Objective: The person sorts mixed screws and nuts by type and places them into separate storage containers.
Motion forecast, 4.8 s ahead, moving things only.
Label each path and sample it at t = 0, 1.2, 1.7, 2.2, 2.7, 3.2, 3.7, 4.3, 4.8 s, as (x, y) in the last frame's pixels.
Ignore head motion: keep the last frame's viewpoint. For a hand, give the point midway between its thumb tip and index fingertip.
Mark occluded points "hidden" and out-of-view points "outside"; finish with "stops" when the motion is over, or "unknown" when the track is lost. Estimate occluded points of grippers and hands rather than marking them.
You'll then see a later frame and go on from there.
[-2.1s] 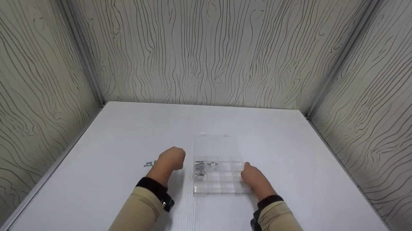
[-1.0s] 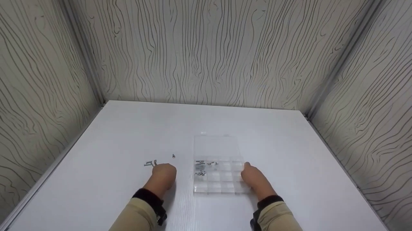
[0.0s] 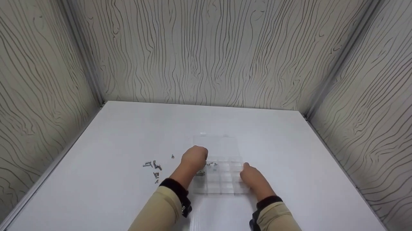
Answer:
left hand: (209, 167) (191, 155) (180, 160) (178, 160) (194, 157) (214, 166) (215, 167) (183, 157) (175, 165)

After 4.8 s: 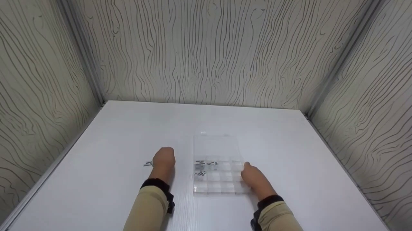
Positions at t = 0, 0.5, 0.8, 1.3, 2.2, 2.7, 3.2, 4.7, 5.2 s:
long metal screw: (155, 164) (155, 164) (155, 164) (155, 164) (155, 164) (155, 164) hidden hidden (194, 156)
left hand: (175, 164) (176, 163) (175, 164) (179, 162) (202, 175) (192, 168) (166, 165) (172, 162) (198, 163)

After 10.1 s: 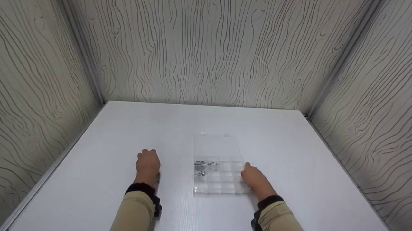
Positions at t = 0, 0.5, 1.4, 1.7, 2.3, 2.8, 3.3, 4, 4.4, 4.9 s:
long silver screw: hidden hidden (153, 168) (153, 168) (153, 168) hidden hidden hidden hidden (200, 160)
left hand: (159, 165) (158, 168) (191, 162) (205, 167) (197, 164) (169, 162) (160, 171) (161, 171) (184, 164) (203, 165)

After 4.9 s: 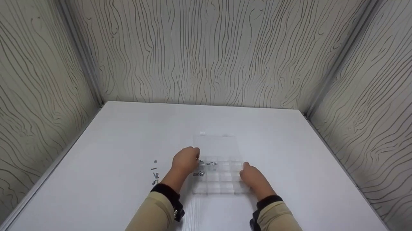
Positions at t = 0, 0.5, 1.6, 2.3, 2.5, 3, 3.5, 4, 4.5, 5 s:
thin silver screw: (154, 169) (154, 169) hidden hidden hidden (199, 160) hidden hidden hidden hidden
left hand: (202, 165) (196, 164) (160, 170) (174, 166) (188, 159) (203, 166) (183, 157) (166, 162) (162, 165) (162, 167)

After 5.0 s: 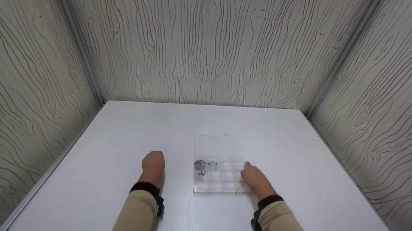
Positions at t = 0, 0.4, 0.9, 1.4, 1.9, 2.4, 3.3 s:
left hand: (164, 167) (165, 167) (191, 169) (204, 176) (189, 171) (165, 176) (164, 174)

